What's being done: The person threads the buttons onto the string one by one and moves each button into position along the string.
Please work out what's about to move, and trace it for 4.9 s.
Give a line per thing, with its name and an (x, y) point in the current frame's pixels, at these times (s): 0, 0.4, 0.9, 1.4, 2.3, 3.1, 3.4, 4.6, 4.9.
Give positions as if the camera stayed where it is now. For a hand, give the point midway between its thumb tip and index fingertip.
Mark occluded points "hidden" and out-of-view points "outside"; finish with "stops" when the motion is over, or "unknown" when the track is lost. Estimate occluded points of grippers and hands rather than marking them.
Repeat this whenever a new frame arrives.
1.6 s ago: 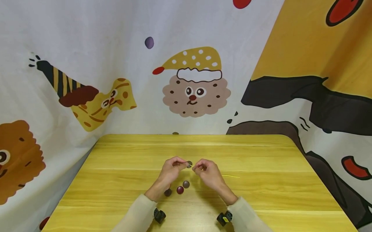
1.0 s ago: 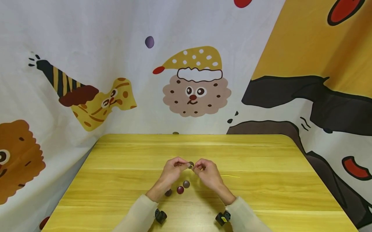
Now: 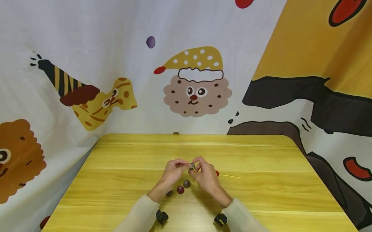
gray-brown round button: (192, 166) (192, 166) (192, 167) (192, 167) (193, 169) (194, 169) (194, 169) (199, 171) (200, 171)
left hand: (191, 166) (190, 165) (190, 165) (190, 167) (190, 168) (187, 166) (186, 166) (182, 165) (182, 166)
right hand: (191, 169) (192, 168) (192, 170) (193, 170) (194, 172) (195, 172) (195, 172) (198, 174) (200, 174)

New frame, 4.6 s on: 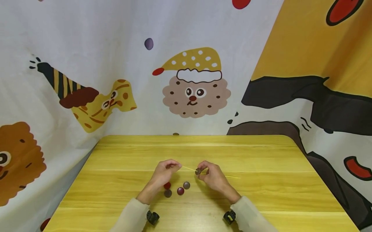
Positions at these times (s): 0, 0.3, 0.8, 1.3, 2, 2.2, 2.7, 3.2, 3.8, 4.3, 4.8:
gray-brown round button: (198, 171) (200, 172) (201, 172) (202, 172) (206, 173) (208, 174) (211, 173) stops
right hand: (198, 174) (200, 175) (202, 175) (202, 175) (206, 177) (208, 177) (212, 176) (214, 177) (214, 177) (214, 177) (208, 172)

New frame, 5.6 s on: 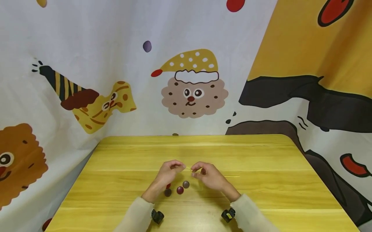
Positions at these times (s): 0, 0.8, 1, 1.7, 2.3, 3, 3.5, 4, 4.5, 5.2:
thin yellow string: (199, 172) (200, 171) (200, 172) (200, 176) (201, 180) stops
left hand: (186, 167) (189, 170) (189, 171) (189, 172) (187, 176) (188, 182) (188, 185) (187, 184) (186, 184) (184, 180)
right hand: (192, 173) (192, 175) (193, 175) (194, 177) (198, 177) stops

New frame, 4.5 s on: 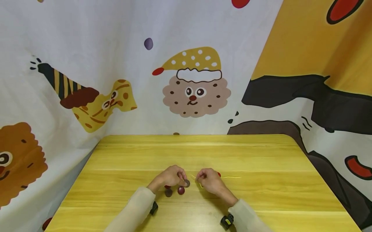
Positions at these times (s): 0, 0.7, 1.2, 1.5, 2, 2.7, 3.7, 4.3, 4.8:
gray-brown round button: (187, 183) (185, 181) (184, 179) (183, 176) (183, 170) (182, 165) (186, 164) (188, 164) (189, 165)
thin yellow string: (201, 184) (201, 183) (201, 182) (201, 181) (201, 179) (201, 175) (200, 171) stops
left hand: (187, 184) (185, 180) (185, 178) (183, 176) (183, 170) (182, 166) (186, 164) stops
right hand: (198, 181) (199, 179) (198, 178) (198, 176) (196, 175) (196, 172) (195, 169) stops

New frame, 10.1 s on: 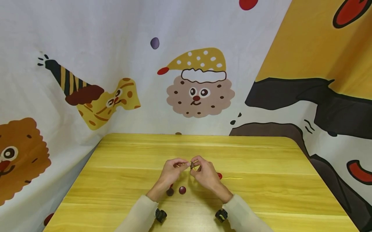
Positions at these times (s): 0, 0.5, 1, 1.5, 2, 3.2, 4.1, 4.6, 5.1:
gray-brown round button: (192, 166) (192, 166) (192, 167) (193, 167) (193, 168) (195, 168) (197, 168) (200, 168) (201, 169)
thin yellow string: (197, 168) (197, 169) (197, 168) (198, 168) (198, 169) (201, 169) (203, 169) (205, 170) (206, 171)
left hand: (190, 164) (189, 165) (189, 164) (187, 164) (186, 164) (185, 164) (183, 162) stops
right hand: (191, 168) (191, 168) (192, 169) (193, 170) (192, 170) (195, 170) (197, 171) (199, 171) (201, 172)

